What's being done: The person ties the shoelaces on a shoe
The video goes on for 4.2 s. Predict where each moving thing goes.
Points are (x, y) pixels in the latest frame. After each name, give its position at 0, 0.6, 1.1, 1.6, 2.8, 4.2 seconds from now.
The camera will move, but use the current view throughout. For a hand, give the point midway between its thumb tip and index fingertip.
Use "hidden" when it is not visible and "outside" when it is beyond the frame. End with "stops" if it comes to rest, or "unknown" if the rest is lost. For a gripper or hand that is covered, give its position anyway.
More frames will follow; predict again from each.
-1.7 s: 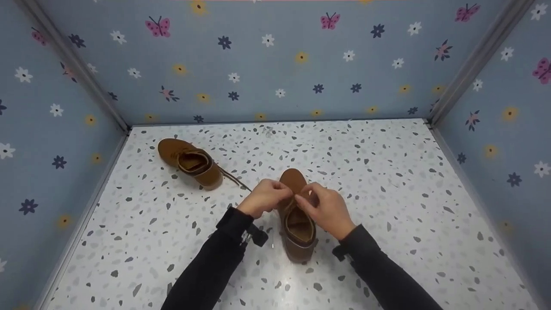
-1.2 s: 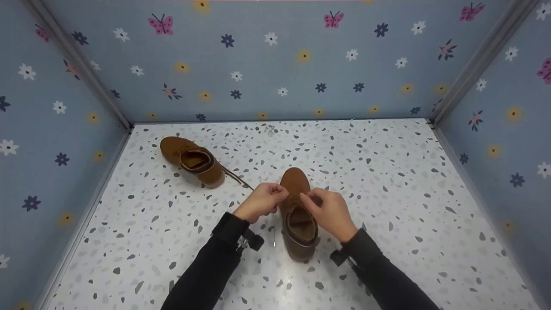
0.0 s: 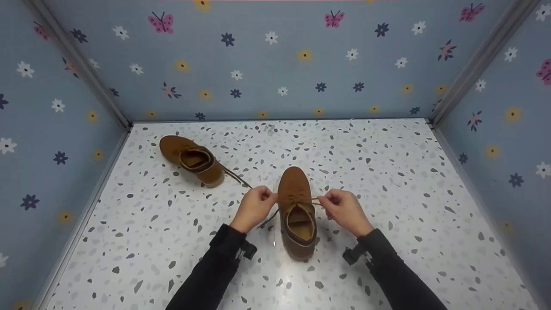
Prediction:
left hand: (269, 194) (266, 196) (268, 194) (262, 196) (261, 195) (254, 199)
right hand: (315, 199) (319, 199) (321, 197) (325, 205) stops

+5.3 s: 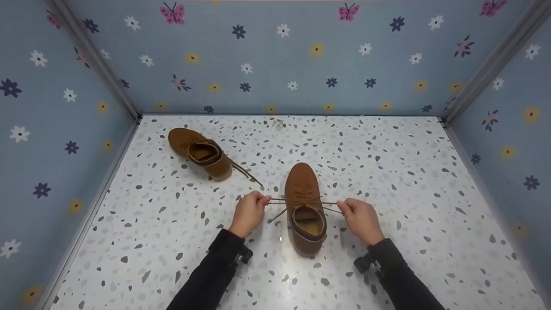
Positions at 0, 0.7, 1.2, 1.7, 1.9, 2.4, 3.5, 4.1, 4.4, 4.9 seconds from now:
brown suede lace-up shoe: (305, 209) (306, 210) (305, 209) (305, 209) (305, 209) (305, 209) (302, 201) (293, 177) (289, 167) (285, 157)
left hand: (262, 196) (263, 196) (266, 197) (266, 194) (274, 202) (292, 216) (293, 208) (282, 180) (279, 171) (276, 159)
right hand: (336, 204) (336, 202) (332, 203) (333, 198) (333, 198) (317, 228) (309, 218) (296, 190) (291, 180) (285, 168)

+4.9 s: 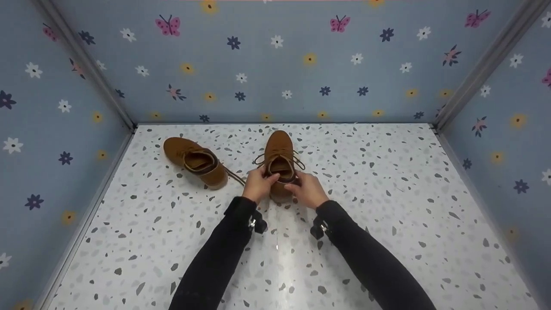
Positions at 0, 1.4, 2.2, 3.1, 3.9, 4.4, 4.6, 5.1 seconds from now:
brown suede lace-up shoe: (195, 161) (195, 161) (197, 161) (272, 151) (326, 184) (314, 217) stops
left hand: (271, 167) (193, 148) (181, 164) (244, 148) (298, 179) (295, 210) (295, 215) (299, 200)
right hand: (280, 176) (302, 175) (309, 187) (296, 168) (336, 190) (321, 215) (318, 219) (331, 209)

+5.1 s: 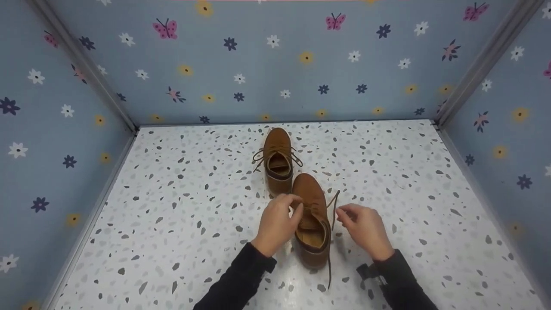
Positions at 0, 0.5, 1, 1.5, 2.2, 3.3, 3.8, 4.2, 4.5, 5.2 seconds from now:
left hand: (297, 199) (299, 204) (268, 202) (268, 207) (278, 186) (250, 187) (245, 189) (254, 167) (300, 149) (339, 179)
right hand: (329, 207) (326, 201) (320, 197) (321, 196) (329, 195) (354, 193) (362, 196) (378, 194) (377, 195) (378, 199)

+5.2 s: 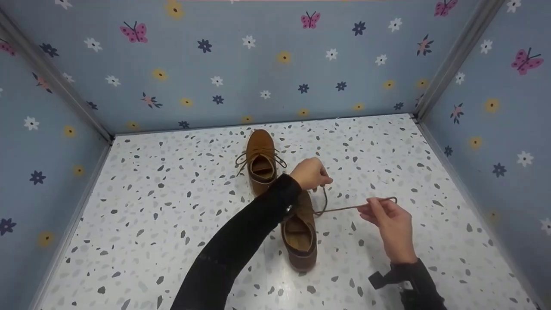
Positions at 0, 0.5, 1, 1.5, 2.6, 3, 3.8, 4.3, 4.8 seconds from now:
left hand: (323, 179) (294, 166) (252, 202) (258, 216) (277, 202) (277, 203) (284, 200) stops
right hand: (362, 196) (362, 194) (337, 166) (260, 162) (317, 208) (311, 210) (351, 169) (317, 205) (294, 221)

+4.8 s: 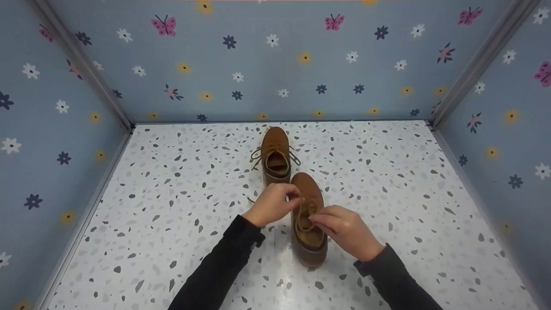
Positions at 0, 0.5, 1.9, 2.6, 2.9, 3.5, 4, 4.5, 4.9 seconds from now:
left hand: (296, 196) (296, 198) (293, 205) (293, 206) (289, 205) (280, 210) (287, 211) (283, 208) (277, 213)
right hand: (308, 215) (309, 209) (370, 184) (316, 204) (328, 201) (332, 209) (319, 208) (327, 207) (334, 212)

